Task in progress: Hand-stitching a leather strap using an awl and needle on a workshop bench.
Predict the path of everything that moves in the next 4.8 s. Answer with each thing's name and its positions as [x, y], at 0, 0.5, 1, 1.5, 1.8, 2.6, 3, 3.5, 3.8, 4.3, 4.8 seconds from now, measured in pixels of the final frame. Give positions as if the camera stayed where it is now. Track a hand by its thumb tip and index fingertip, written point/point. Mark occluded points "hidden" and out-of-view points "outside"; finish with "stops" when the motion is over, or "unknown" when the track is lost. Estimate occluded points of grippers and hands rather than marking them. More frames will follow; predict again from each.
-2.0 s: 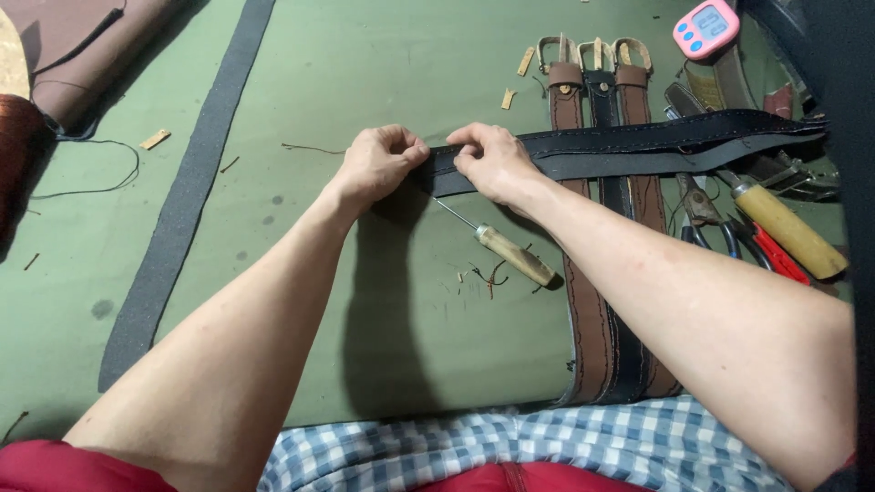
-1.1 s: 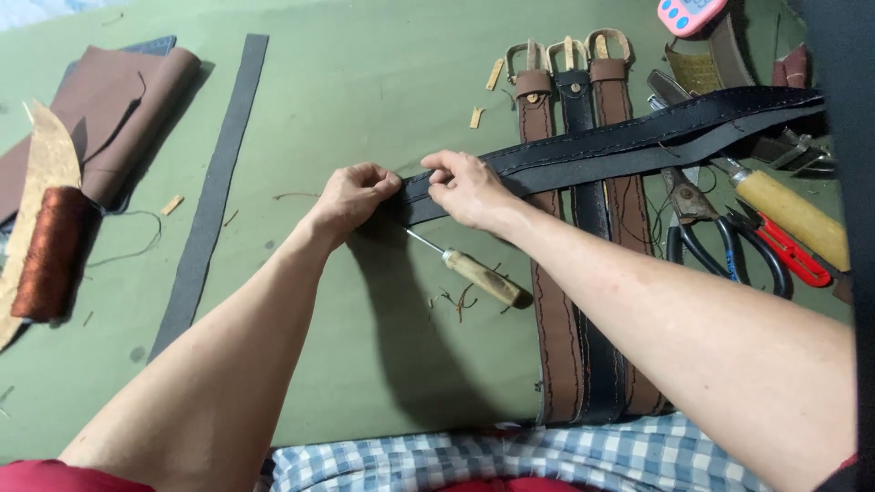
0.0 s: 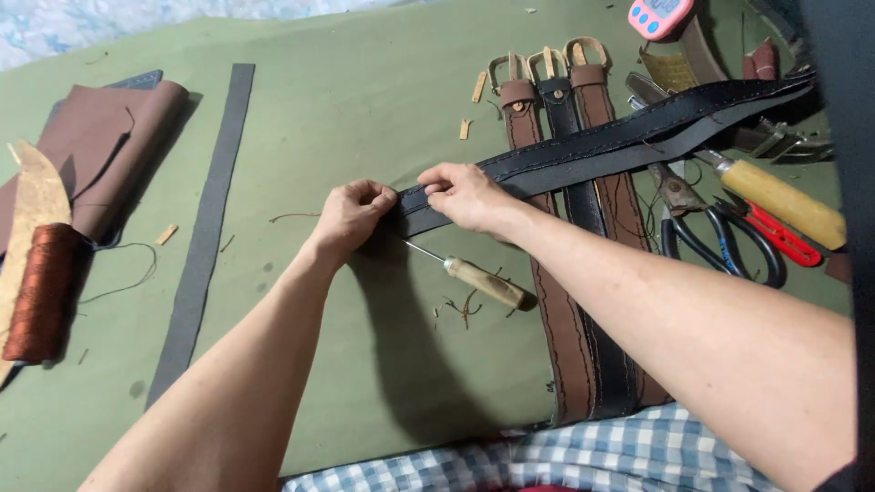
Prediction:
black stitched leather strap: [591, 142] [596, 143] [573, 149] [549, 155] [542, 158] [566, 151] [571, 151] [566, 154] [552, 157] [534, 163] [531, 162]
wooden-handled awl: [474, 276] [474, 276] [474, 276] [474, 276] [474, 276] [474, 276] [474, 276] [467, 269] [477, 245] [441, 240] [440, 240]
needle with brown thread: [314, 216] [304, 218] [365, 196] [350, 209] [323, 186] [308, 180] stops
left hand: [394, 198]/[391, 199] [393, 199]/[392, 201] [378, 209]/[382, 208] [357, 210]/[357, 202] [307, 168]/[312, 167] [383, 200]/[380, 193] [384, 202]/[382, 189] [385, 204]/[385, 196] [370, 201]/[377, 203] stops
right hand: [432, 204]/[418, 185] [418, 209]/[402, 178] [419, 208]/[403, 185] [404, 196]/[391, 177] [403, 208]/[395, 182] [405, 203]/[406, 179] [440, 174]/[426, 156] [413, 256]/[419, 253] [400, 209]/[399, 225] [391, 217]/[391, 176] [398, 219]/[385, 185]

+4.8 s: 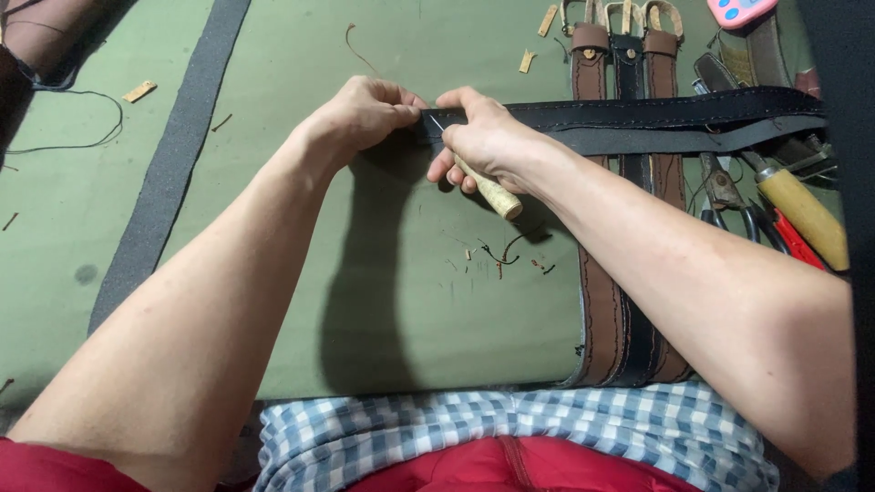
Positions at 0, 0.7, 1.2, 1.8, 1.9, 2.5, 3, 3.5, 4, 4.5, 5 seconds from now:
black stitched leather strap: [619, 113] [620, 114] [621, 113] [624, 114] [625, 114] [628, 113] [639, 122] stops
needle with brown thread: [369, 66] [369, 66] [369, 66] [380, 75] [380, 74] [391, 84] [390, 78] [390, 73] stops
left hand: [415, 111]/[425, 119] [416, 112]/[426, 118] [415, 112]/[425, 118] [423, 121]/[427, 112] [423, 121]/[427, 113] [431, 129]/[428, 126] [403, 119]/[424, 106] [419, 109]/[420, 119] [421, 100]/[419, 117] [419, 119]/[418, 128] [414, 114]/[430, 121]
right hand: [458, 142]/[442, 102] [456, 144]/[440, 107] [455, 143]/[440, 108] [449, 140]/[443, 110] [447, 137]/[442, 111] [442, 126]/[443, 117] [453, 143]/[462, 110] [445, 146]/[458, 105] stops

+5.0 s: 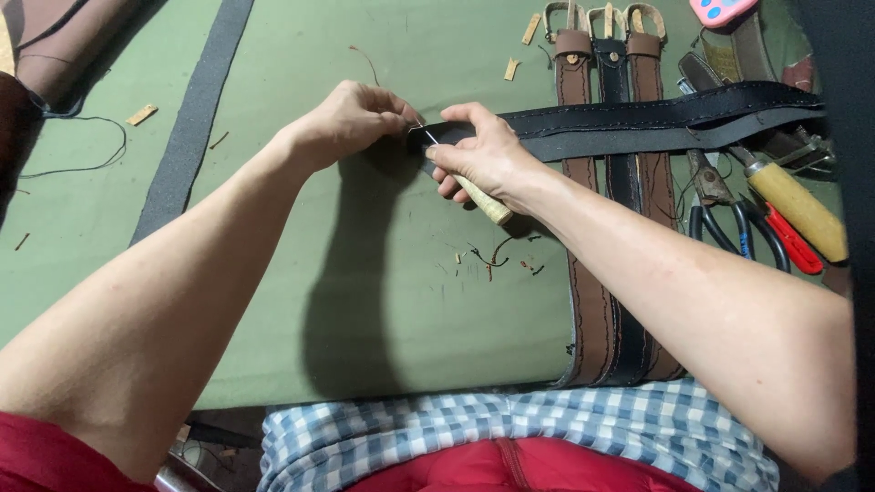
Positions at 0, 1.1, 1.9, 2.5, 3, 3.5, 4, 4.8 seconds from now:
needle with brown thread: [377, 82] [454, 103] [442, 93] [445, 95] [436, 94] [438, 92] [443, 90] [434, 88]
left hand: [400, 123]/[417, 129] [421, 119]/[416, 118] [419, 133]/[414, 139] [417, 137]/[413, 144] [396, 117]/[386, 123] [403, 129]/[394, 127] [424, 107]/[419, 104] [392, 102]/[384, 85]
right hand: [431, 152]/[445, 116] [434, 155]/[444, 119] [430, 156]/[438, 100] [429, 156]/[432, 117] [422, 158]/[433, 115] [422, 157]/[430, 114] [422, 156]/[429, 118] [424, 147]/[439, 108]

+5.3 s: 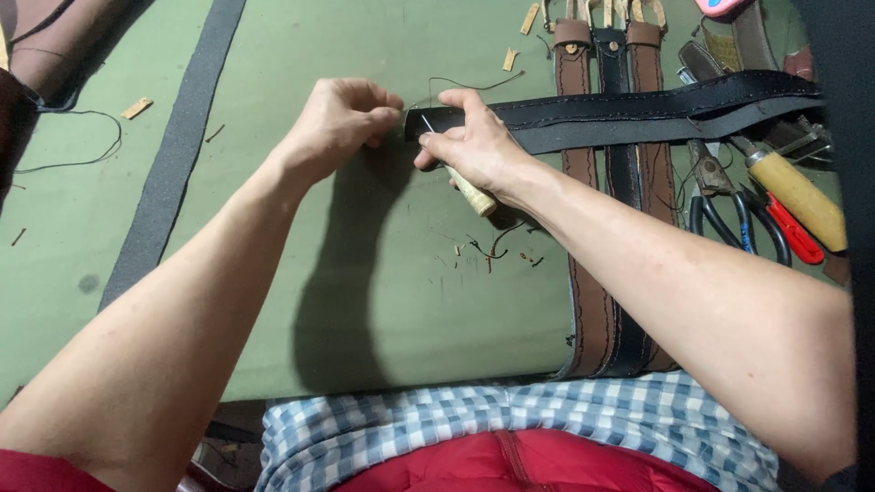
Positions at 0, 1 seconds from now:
left hand: [392, 114]/[401, 112] [410, 124]/[408, 119]
right hand: [423, 138]/[445, 97] [427, 142]/[422, 127]

